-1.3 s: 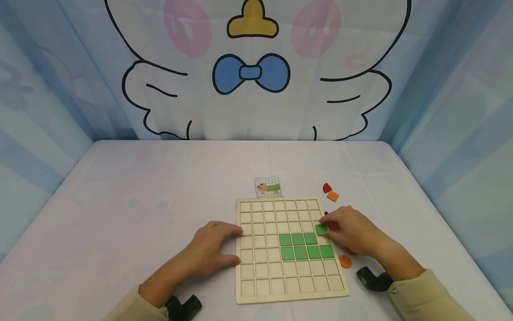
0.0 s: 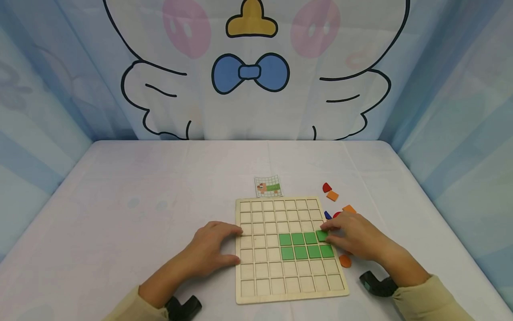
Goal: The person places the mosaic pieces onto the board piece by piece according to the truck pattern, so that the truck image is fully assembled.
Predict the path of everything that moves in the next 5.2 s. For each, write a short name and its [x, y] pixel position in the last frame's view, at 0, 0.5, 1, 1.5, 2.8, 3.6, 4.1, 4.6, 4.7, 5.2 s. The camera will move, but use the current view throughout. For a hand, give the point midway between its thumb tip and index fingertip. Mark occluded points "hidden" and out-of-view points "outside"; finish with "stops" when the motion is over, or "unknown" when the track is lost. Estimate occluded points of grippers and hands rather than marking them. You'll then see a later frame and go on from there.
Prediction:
right hand: [323, 234] [324, 235] [323, 235] [322, 235] [342, 224] [338, 227] stops

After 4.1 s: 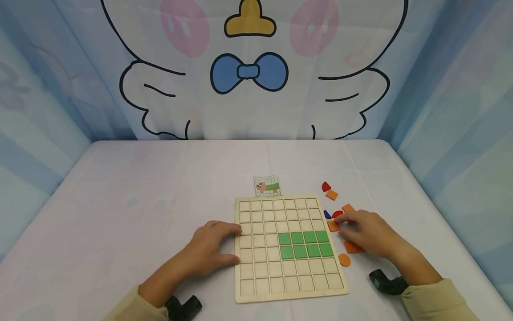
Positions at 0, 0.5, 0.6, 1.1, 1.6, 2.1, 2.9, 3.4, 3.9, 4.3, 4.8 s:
orange square tile: [333, 226] [334, 228] [334, 228] [334, 228] [335, 226] [330, 226] [306, 232] [296, 237] [288, 243] [282, 248] [278, 250]
right hand: [336, 226] [335, 226] [335, 226] [335, 226] [336, 225] [331, 225] [308, 230] [300, 236] [291, 241] [285, 246] [281, 247]

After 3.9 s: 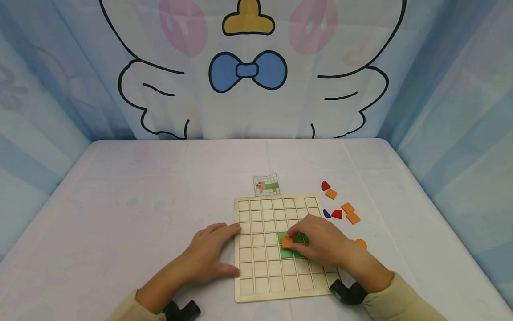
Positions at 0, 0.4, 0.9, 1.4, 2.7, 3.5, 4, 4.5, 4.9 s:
orange square tile: [287, 243] [281, 247] [277, 249] [275, 250] stops
right hand: [290, 240] [284, 245] [280, 246] [278, 248] [276, 249] [275, 252] [287, 240] [305, 234] [323, 234]

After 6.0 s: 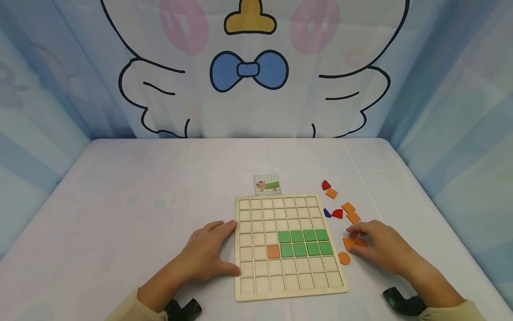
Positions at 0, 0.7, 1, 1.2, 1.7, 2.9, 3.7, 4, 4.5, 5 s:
orange square tile: [350, 243] [348, 242] [346, 239] [336, 239] [310, 240] [267, 247] [259, 251] stops
right hand: [347, 241] [347, 241] [343, 238] [335, 237] [308, 238] [267, 244] [259, 248] [260, 249] [260, 248] [268, 243]

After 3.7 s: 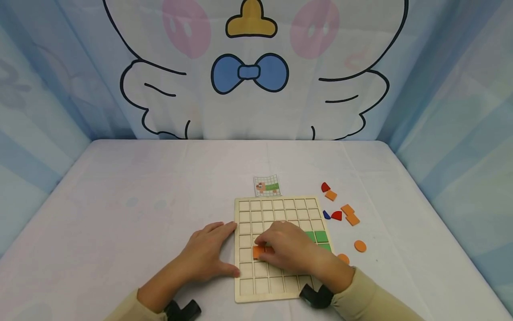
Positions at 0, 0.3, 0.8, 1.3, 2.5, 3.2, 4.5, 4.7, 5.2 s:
right hand: [259, 249] [259, 250] [260, 250] [268, 244] [330, 219] [346, 216] [352, 220] stops

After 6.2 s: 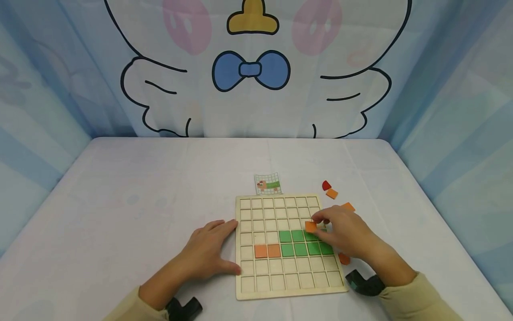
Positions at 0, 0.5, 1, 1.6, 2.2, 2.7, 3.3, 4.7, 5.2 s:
orange square tile: [311, 227] [287, 239] [270, 243] [258, 246] [250, 250] stops
right hand: [312, 226] [290, 237] [273, 241] [260, 243] [253, 247] [249, 248] [250, 249] [306, 217] [330, 219]

